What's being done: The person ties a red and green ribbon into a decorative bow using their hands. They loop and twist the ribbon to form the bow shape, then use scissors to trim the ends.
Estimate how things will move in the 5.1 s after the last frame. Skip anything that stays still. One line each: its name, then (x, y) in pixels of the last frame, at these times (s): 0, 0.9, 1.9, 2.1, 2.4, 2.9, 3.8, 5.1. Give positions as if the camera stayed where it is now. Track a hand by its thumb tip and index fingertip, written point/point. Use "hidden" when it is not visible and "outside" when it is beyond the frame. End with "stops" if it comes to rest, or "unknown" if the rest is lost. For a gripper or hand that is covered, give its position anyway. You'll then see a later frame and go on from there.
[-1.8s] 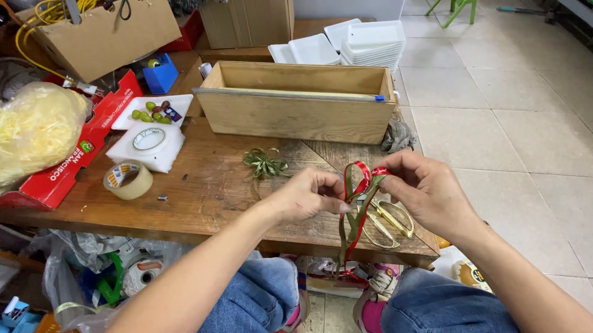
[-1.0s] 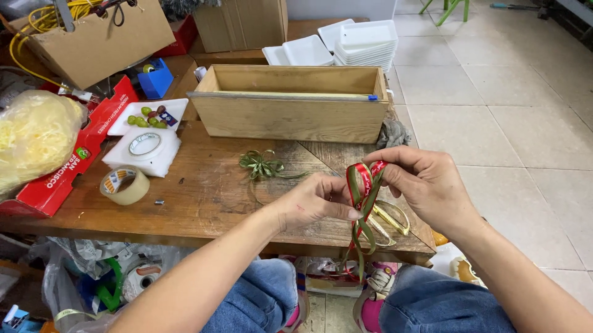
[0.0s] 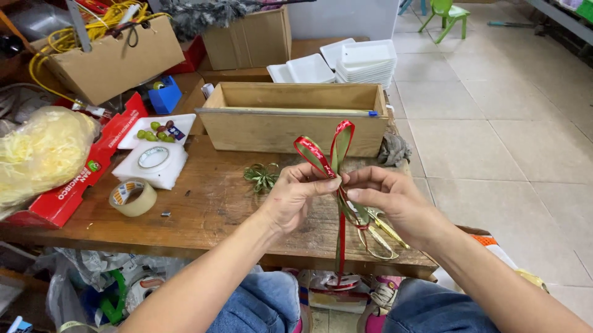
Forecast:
red and green ribbon: (339, 183) (322, 211) (334, 211) (338, 212) (338, 212) (340, 212) (343, 219) (350, 227)
left hand: (344, 185)/(339, 175) (325, 221)/(326, 209) (332, 219)/(327, 210) (336, 222)/(332, 213) (337, 222)/(332, 213) (340, 218)/(335, 209) (347, 227)/(341, 218) (359, 237)/(355, 231)
right hand: (349, 191)/(345, 176) (335, 220)/(332, 215) (345, 218)/(346, 212) (346, 222)/(350, 218) (347, 216)/(352, 214) (347, 216)/(345, 216) (346, 224)/(349, 224) (361, 197)/(353, 179)

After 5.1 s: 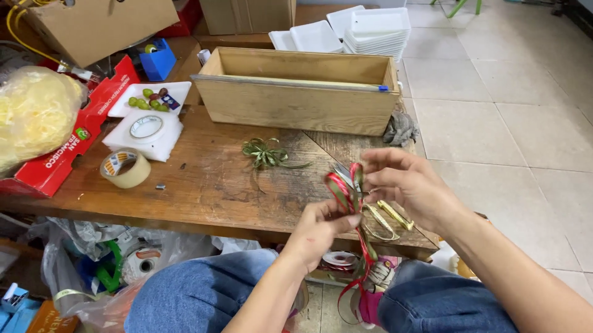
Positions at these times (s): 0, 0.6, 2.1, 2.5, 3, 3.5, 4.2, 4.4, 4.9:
red and green ribbon: (354, 208) (300, 180) (276, 168) (276, 168) (285, 173) (286, 172) (273, 169) (276, 169) (292, 179)
left hand: (363, 219)/(359, 212) (303, 180)/(302, 179) (277, 173)/(278, 167) (277, 172)/(278, 171) (288, 177)/(292, 176) (288, 177)/(289, 175) (272, 174)/(275, 169) (276, 176)/(279, 170) (294, 183)/(299, 181)
right hand: (367, 177)/(359, 158) (366, 223)/(353, 197) (379, 197)/(381, 188) (370, 197)/(371, 193) (378, 199)/(383, 195) (368, 207)/(375, 205) (378, 212)/(383, 208) (386, 202)/(393, 198) (398, 223)/(394, 209)

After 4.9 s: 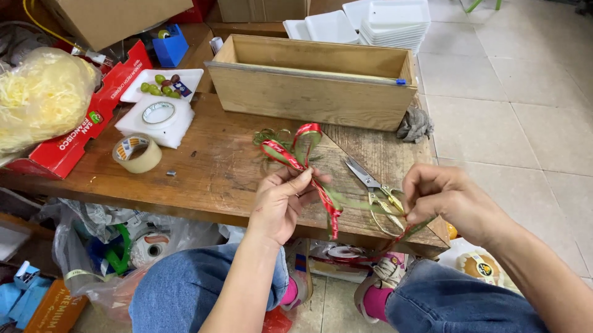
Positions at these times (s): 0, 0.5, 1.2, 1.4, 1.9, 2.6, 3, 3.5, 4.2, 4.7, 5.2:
red and green ribbon: (307, 170) (360, 216) (371, 218) (374, 226) (376, 228) (374, 226) (368, 223) (361, 218) (381, 247) (349, 192) (352, 168)
left hand: (309, 174)/(314, 172) (361, 226)/(372, 217) (377, 224)/(368, 223) (382, 233)/(373, 231) (388, 236)/(377, 234) (377, 235)/(368, 234) (372, 231)/(364, 228) (368, 222)/(360, 222) (392, 268)/(384, 259) (355, 197)/(347, 196) (355, 175)/(347, 175)
right hand: (414, 219)/(410, 204) (409, 230)/(405, 213) (403, 225)/(385, 185) (406, 230)/(377, 193) (390, 239)/(363, 189) (387, 234)/(363, 186) (378, 223)/(363, 179) (374, 215)/(364, 188) (382, 213)/(372, 206) (398, 181)/(392, 156) (375, 185)/(364, 175)

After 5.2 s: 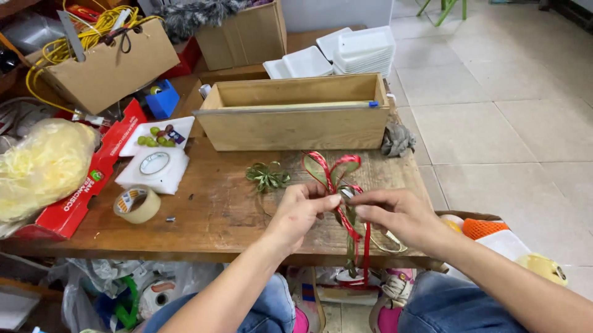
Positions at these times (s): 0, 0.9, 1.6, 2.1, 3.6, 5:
red and green ribbon: (335, 193) (312, 191) (322, 200) (320, 196) (345, 228) (337, 209)
left hand: (340, 199)/(332, 199) (316, 199)/(309, 199) (323, 209)/(320, 209) (319, 201)/(317, 201) (345, 244)/(341, 235) (335, 216)/(337, 213)
right hand: (358, 207)/(347, 198) (376, 192)/(366, 188) (333, 216)/(325, 176) (338, 218)/(333, 195) (343, 230)/(331, 222) (355, 221)/(338, 193)

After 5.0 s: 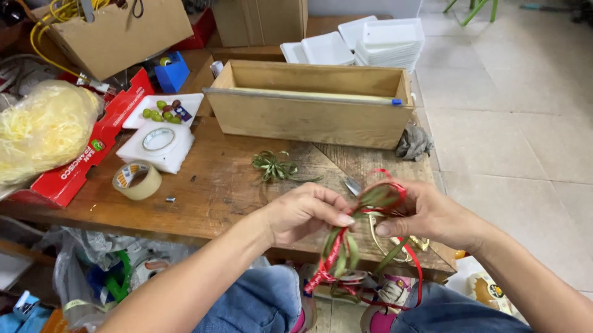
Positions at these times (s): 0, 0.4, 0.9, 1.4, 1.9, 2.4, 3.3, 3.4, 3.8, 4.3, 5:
red and green ribbon: (353, 217) (332, 199) (330, 195) (322, 190) (318, 186) (339, 187) (335, 179) (334, 176) (341, 186) (359, 191) (360, 192)
left hand: (352, 225)/(353, 221) (333, 208)/(336, 205) (325, 204)/(322, 201) (320, 198)/(316, 195) (316, 193)/(310, 192) (336, 196)/(338, 189) (333, 185)/(328, 184) (330, 184)/(326, 182) (343, 196)/(338, 190) (356, 196)/(349, 191) (357, 195)/(353, 188)
right hand: (373, 233)/(356, 199) (389, 202)/(380, 186) (395, 188)/(388, 184) (402, 199)/(395, 193) (406, 193)/(400, 186) (376, 187)/(374, 187) (382, 184)/(380, 176) (383, 184)/(380, 175) (386, 177)/(390, 165) (368, 186)/(376, 185) (365, 187)/(368, 183)

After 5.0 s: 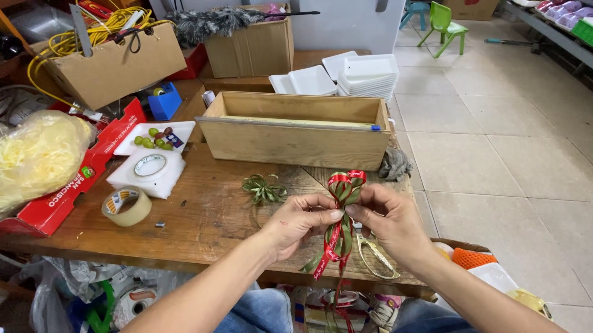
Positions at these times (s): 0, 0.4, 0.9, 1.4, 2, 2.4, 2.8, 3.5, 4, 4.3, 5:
red and green ribbon: (344, 211) (344, 212) (345, 217) (319, 194) (274, 171) (279, 172) (286, 174) (296, 180) (284, 172) (281, 169) (336, 229)
left hand: (340, 214)/(337, 208) (341, 218)/(339, 209) (346, 223)/(337, 222) (322, 199)/(319, 195) (274, 172)/(271, 165) (279, 173)/(280, 167) (288, 175)/(286, 174) (298, 181)/(296, 177) (287, 175)/(285, 169) (283, 174)/(282, 167) (340, 230)/(337, 222)
right hand: (348, 206)/(351, 203) (345, 207)/(351, 211) (346, 209)/(347, 209) (330, 247)/(328, 213) (349, 221)/(342, 210) (350, 222)/(345, 213) (345, 214)/(344, 210) (352, 215)/(355, 222) (354, 211)/(354, 213) (351, 223)/(361, 231) (328, 239)/(327, 206)

